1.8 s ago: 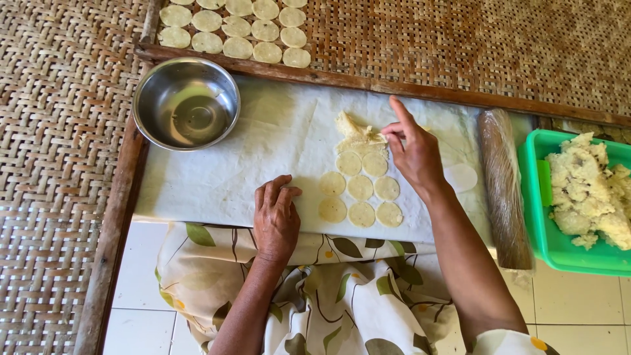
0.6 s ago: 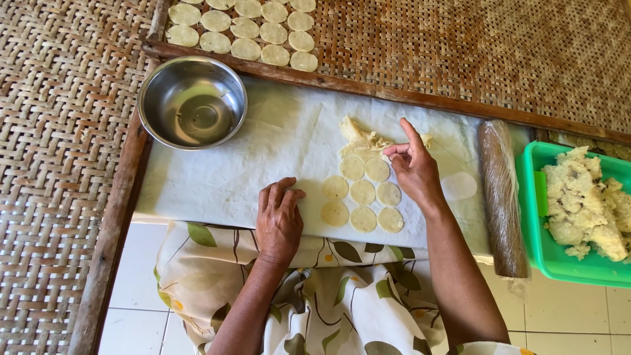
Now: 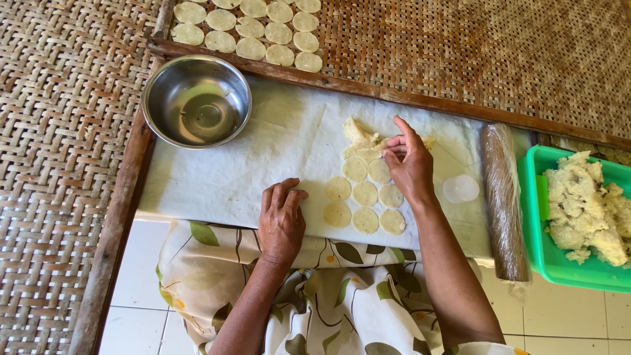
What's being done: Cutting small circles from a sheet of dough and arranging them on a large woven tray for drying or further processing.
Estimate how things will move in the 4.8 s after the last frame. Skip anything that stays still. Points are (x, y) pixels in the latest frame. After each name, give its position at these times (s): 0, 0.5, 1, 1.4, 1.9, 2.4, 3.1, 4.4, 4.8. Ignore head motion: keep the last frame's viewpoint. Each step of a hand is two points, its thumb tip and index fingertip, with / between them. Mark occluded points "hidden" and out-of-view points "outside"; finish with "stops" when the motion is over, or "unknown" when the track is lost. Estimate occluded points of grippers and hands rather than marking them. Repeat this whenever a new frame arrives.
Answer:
large clump of dough scraps: (363, 141) (364, 141) (354, 134) (332, 127) (343, 122) stops
left hand: (293, 199)/(305, 200) (295, 199)/(304, 200) (294, 199)/(304, 200) (295, 197)/(304, 200) (296, 198)/(307, 200) (295, 201)/(309, 200) (295, 199)/(307, 198) (307, 202)/(310, 192) (308, 202)/(312, 184)
right hand: (389, 154)/(398, 118) (381, 151)/(392, 141) (375, 141)/(370, 125) (360, 134)/(348, 115) (432, 172)/(422, 178) (441, 205)/(435, 218) (415, 223)/(412, 214) (233, 155)/(234, 101) (247, 139)/(238, 133)

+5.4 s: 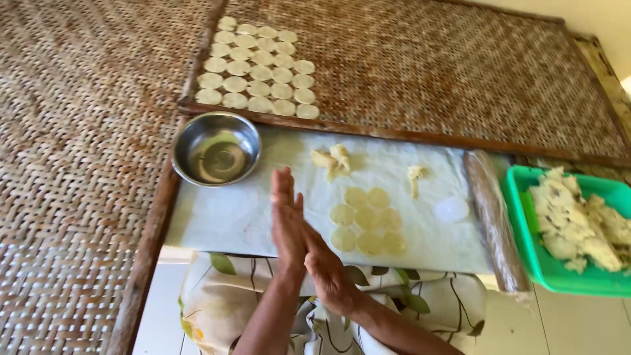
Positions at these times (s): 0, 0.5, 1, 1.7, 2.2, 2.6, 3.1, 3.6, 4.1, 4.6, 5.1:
thin dough circle: (393, 244) (393, 244) (393, 244) (392, 234) (392, 235) (398, 235) (396, 229) (380, 222) (371, 212) (349, 95) (299, 43)
left hand: (278, 199)/(279, 170) (343, 195)/(320, 164) (284, 194)/(289, 172) (280, 203)/(292, 186) (281, 204)/(293, 188) (281, 204)/(293, 188) (328, 199)/(342, 183) (336, 199)/(363, 196) (338, 188)/(361, 187) (329, 174)/(340, 169) (321, 177)/(331, 169)
right hand: (304, 257)/(290, 222) (357, 224)/(333, 203) (408, 240)/(411, 235) (391, 239)/(391, 224) (387, 244)/(385, 222) (407, 237)/(406, 216) (408, 229)/(407, 205) (398, 224)/(396, 206) (384, 207)/(385, 189) (365, 99)/(364, 87) (318, 49)/(319, 40)

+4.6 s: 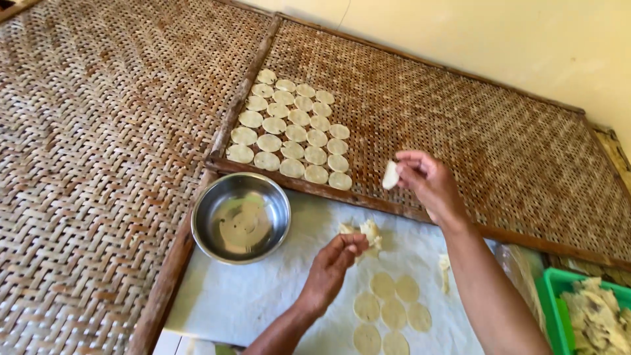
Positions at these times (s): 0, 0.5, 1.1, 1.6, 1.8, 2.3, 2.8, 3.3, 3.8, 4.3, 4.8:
thin dough circle: (390, 175) (336, 106) (337, 98) (334, 109) (334, 110) (328, 104) stops
thin dough circle: (419, 317) (419, 317) (419, 317) (419, 317) (419, 317) (419, 317) (419, 317) (419, 317) (408, 290) (409, 284) (388, 276)
left hand: (354, 250)/(364, 244) (343, 251)/(353, 241) (342, 252)/(353, 244) (344, 252)/(354, 245) (344, 252)/(354, 246) (338, 241)/(348, 233) (344, 233)/(333, 233) (354, 236)/(355, 233) (357, 243)/(363, 238) (362, 251)/(369, 245) (357, 247)/(374, 244)
right hand: (398, 172)/(396, 158) (347, 107)/(349, 97) (347, 101)/(347, 91) (349, 112)/(349, 102) (351, 113)/(349, 102) (369, 123)/(353, 104) (420, 243)/(425, 238) (410, 299)/(415, 289) (422, 293)/(415, 275) (417, 294)/(410, 265) (405, 270)/(403, 240)

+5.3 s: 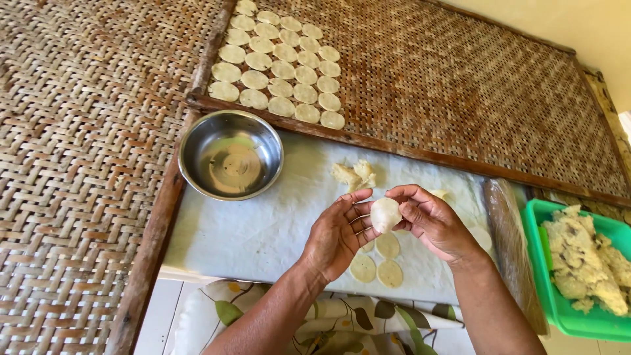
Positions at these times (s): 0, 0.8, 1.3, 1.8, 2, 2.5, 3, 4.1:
thin dough circle: (385, 214) (346, 195) (362, 94) (328, 42) (329, 41) (329, 43) (324, 45) (330, 34)
left hand: (348, 198)/(369, 191) (335, 198)/(344, 184) (338, 196)/(345, 188) (348, 236)/(351, 223) (349, 235)/(353, 225) (349, 229)/(353, 222) (348, 229)/(352, 221) (342, 208)/(346, 194)
right hand: (402, 205)/(390, 191) (359, 199)/(354, 187) (371, 92)/(366, 88) (339, 44)/(339, 37) (340, 44)/(340, 37) (341, 44)/(340, 32) (345, 50)/(335, 28) (416, 233)/(422, 217)

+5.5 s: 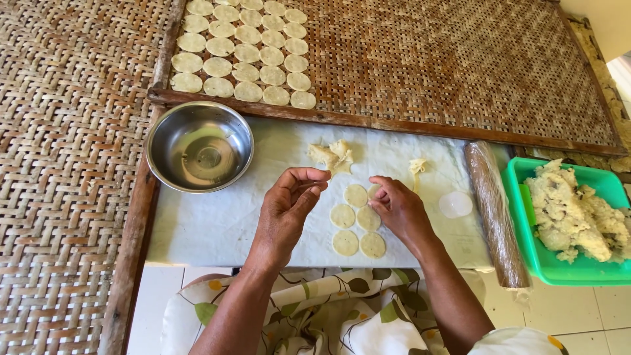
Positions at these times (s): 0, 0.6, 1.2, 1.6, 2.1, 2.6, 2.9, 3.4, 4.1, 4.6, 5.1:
thin dough circle: (376, 193) (388, 192) (381, 153) (318, 99) (322, 102) (316, 92) (320, 100) stops
left hand: (317, 189)/(324, 176) (316, 190)/(324, 177) (329, 199)/(335, 185) (327, 198)/(334, 189) (324, 197)/(332, 188) (324, 198)/(332, 189) (324, 197)/(332, 189) (324, 197)/(332, 188) (321, 191)/(329, 181) (316, 186)/(324, 175) (313, 189)/(320, 177)
right hand: (374, 205)/(371, 181) (399, 194)/(395, 172) (391, 151)/(393, 128) (332, 101)/(332, 82) (339, 104)/(338, 85) (333, 95)/(332, 75) (337, 102)/(336, 84) (339, 104)/(337, 84) (353, 107)/(333, 76) (356, 187)/(357, 163) (367, 207)/(359, 184)

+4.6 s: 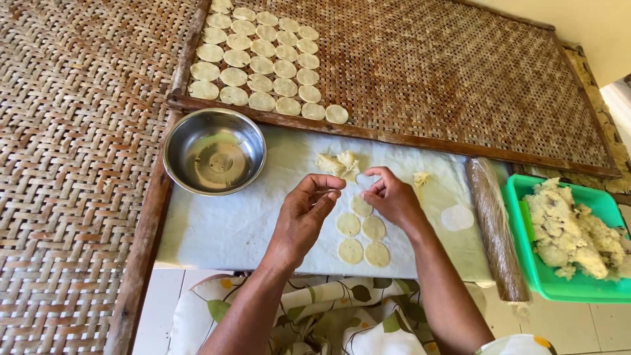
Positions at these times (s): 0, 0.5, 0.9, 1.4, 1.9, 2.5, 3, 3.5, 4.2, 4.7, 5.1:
thin dough circle: (361, 205) (361, 205) (360, 207) (357, 205) (356, 206) (364, 191) (357, 206) (349, 199) (360, 139) (327, 102) (330, 102)
left hand: (333, 196)/(340, 185) (330, 198)/(337, 187) (331, 200)/(337, 188) (332, 199)/(339, 189) (333, 200)/(340, 189) (335, 198)/(343, 187) (328, 181)/(347, 179) (321, 182)/(342, 176) (325, 185)/(340, 178) (330, 190)/(343, 183) (330, 192)/(344, 184)
right hand: (365, 199)/(367, 175) (376, 218)/(369, 196) (366, 218)/(356, 196) (372, 212)/(355, 192) (366, 214)/(351, 191) (377, 195)/(365, 167) (371, 198)/(360, 170) (370, 191)/(360, 168) (368, 138)/(362, 117) (339, 102)/(335, 86) (342, 103)/(338, 87)

